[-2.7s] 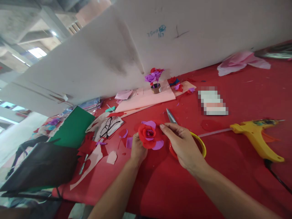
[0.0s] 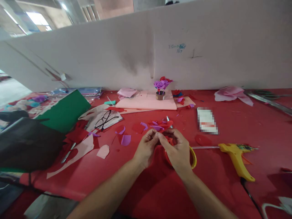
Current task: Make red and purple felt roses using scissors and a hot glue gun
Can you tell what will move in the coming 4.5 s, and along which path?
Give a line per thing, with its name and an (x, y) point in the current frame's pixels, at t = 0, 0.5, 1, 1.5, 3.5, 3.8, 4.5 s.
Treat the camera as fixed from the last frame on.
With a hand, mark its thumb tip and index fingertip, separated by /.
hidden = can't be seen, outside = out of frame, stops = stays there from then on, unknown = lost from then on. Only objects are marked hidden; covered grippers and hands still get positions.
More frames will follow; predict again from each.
red and purple felt rose: (162, 127) (161, 127) (159, 127) (157, 128) (163, 138) (162, 137) (161, 134)
right hand: (160, 134)/(162, 133) (162, 135)/(162, 135) (165, 140)/(161, 137) (160, 150)/(158, 136) (173, 137)/(169, 130) (189, 128)/(172, 118) (189, 122)/(178, 122)

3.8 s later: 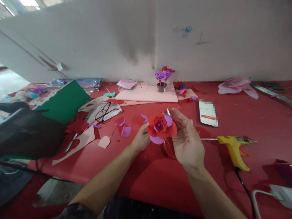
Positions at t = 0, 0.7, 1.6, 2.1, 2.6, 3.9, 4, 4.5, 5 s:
red and purple felt rose: (161, 128) (160, 126) (163, 129) (165, 136) hidden (158, 120) stops
left hand: (160, 129)/(159, 126) (159, 128)/(159, 125) (160, 131)/(162, 129) (162, 135)/(162, 138) unknown
right hand: (189, 120)/(173, 110) (190, 114)/(179, 114) (172, 120)/(172, 118) (171, 121)/(170, 120) (183, 115)/(173, 118) (159, 127)/(161, 124) (161, 127)/(162, 126) stops

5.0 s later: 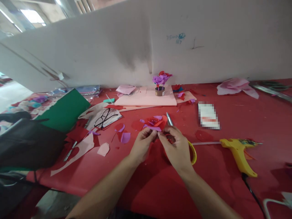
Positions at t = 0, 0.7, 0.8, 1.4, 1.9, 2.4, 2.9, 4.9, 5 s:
red and purple felt rose: (155, 124) (155, 123) (156, 124) (157, 126) (157, 128) (159, 128) (158, 130) (156, 140) (157, 140)
left hand: (157, 131)/(158, 133) (155, 130)/(155, 135) (156, 131)/(156, 132) (159, 135)/(159, 131) (160, 137)/(160, 134) (159, 138)/(159, 134) (160, 139)/(159, 135) unknown
right hand: (160, 133)/(160, 133) (165, 130)/(165, 126) (164, 131)/(165, 126) (165, 132)/(164, 129) (164, 134)/(163, 132) (169, 132)/(164, 134) (168, 134)/(164, 137) (158, 136)/(157, 134) (159, 136)/(158, 134)

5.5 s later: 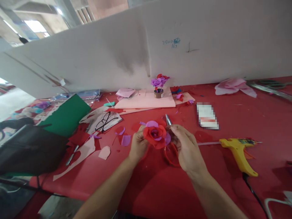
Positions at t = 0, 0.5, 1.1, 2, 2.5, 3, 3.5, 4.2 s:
red and purple felt rose: (156, 134) (156, 129) (152, 126) (153, 129) (156, 129) (160, 129) (155, 126) (157, 127)
right hand: (171, 128)/(168, 131) (168, 130)/(167, 133) (176, 127)/(175, 132) (161, 139)/(164, 134) (163, 137)/(161, 133) (169, 129)/(168, 128) (168, 136)/(164, 136) (163, 133)/(160, 133)

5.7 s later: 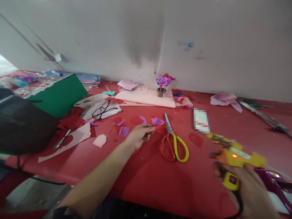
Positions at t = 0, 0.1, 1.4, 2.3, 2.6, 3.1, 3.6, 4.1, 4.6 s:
yellow hot glue gun: (236, 159) (206, 156) (182, 142) (181, 145) (177, 142) (174, 147) (214, 157) (221, 155) (221, 155)
right hand: (218, 159)/(214, 166) (195, 158)/(192, 163) (174, 144)/(176, 160) (174, 147)/(176, 163) (171, 145)/(173, 161) (167, 151)/(170, 152) (209, 156)/(219, 157) (164, 126)/(162, 127) (161, 127)/(159, 129)

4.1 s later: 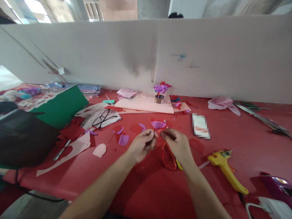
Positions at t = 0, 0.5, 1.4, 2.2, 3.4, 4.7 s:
red and purple felt rose: (159, 125) (160, 128) (162, 129) (163, 132) (165, 135) (159, 138)
left hand: (156, 132)/(156, 137) (156, 132)/(156, 140) (158, 135)/(157, 142) (160, 136)/(158, 143) (161, 138)/(159, 146) (159, 140)/(158, 144)
right hand: (163, 133)/(161, 133) (160, 134)/(158, 136) (161, 133)/(162, 134) (171, 134)/(170, 131) (168, 138)/(170, 135) (181, 129)/(179, 129)

